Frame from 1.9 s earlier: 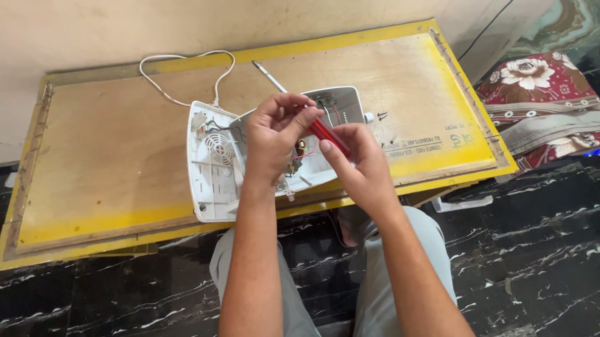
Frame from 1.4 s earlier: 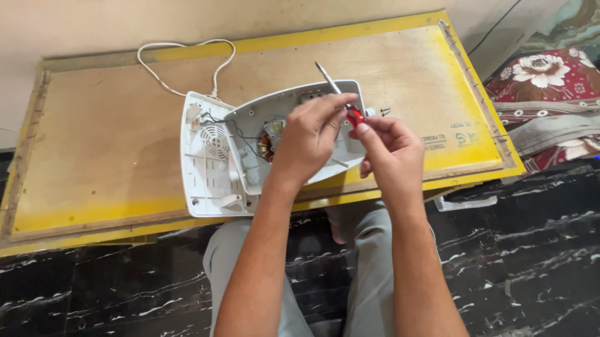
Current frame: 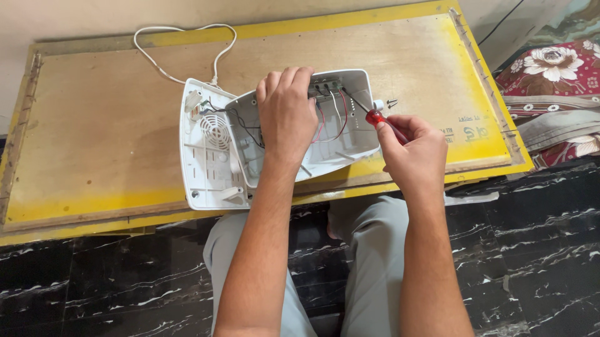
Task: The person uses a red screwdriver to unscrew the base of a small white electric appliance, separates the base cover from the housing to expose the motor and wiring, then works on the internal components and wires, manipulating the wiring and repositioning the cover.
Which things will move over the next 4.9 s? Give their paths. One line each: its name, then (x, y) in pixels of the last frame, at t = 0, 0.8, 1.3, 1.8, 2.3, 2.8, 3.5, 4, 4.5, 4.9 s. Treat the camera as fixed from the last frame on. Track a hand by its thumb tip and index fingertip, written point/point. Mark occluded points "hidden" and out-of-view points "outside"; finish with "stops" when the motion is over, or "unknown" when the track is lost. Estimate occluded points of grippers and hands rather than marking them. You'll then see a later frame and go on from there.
red-handled screwdriver: (372, 115) (367, 117) (365, 119) (366, 118) (366, 120) (362, 122) (365, 120) (368, 120) (369, 115) (368, 120)
left hand: (312, 99)/(310, 70) (309, 94)/(321, 72) (315, 96)/(331, 75) (315, 97)/(332, 76) (317, 92)/(335, 73) stops
right hand: (381, 123)/(387, 119) (377, 130)/(378, 124) (371, 128)/(374, 129) (371, 133)/(376, 118) (374, 127)/(377, 129) (362, 133)/(368, 122) (370, 131)/(379, 126) (390, 121)/(383, 134) (370, 128)/(381, 111) (379, 123)/(381, 130)

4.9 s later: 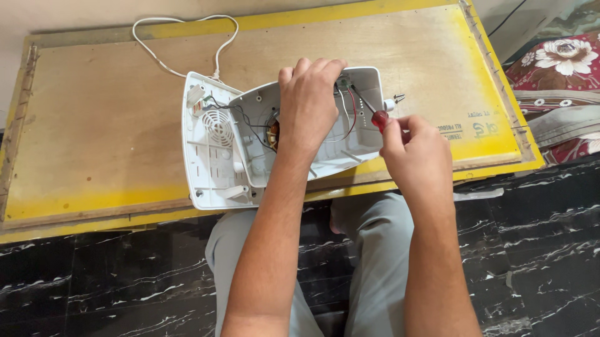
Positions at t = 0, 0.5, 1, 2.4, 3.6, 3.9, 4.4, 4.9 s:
red-handled screwdriver: (378, 116) (380, 114) (380, 110) (393, 109) hidden hidden hidden hidden
right hand: (390, 120)/(391, 127) (405, 116)/(399, 123) (390, 114)/(402, 109) (397, 119)/(405, 108) (354, 89)/(357, 80) stops

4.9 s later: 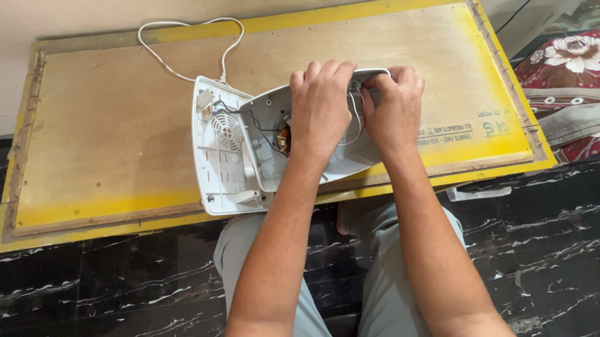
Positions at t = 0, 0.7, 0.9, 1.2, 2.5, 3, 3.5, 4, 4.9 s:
left hand: (339, 89)/(353, 64) (340, 87)/(354, 63) (343, 86)/(355, 64) (346, 86)/(354, 66) (323, 91)/(331, 70) stops

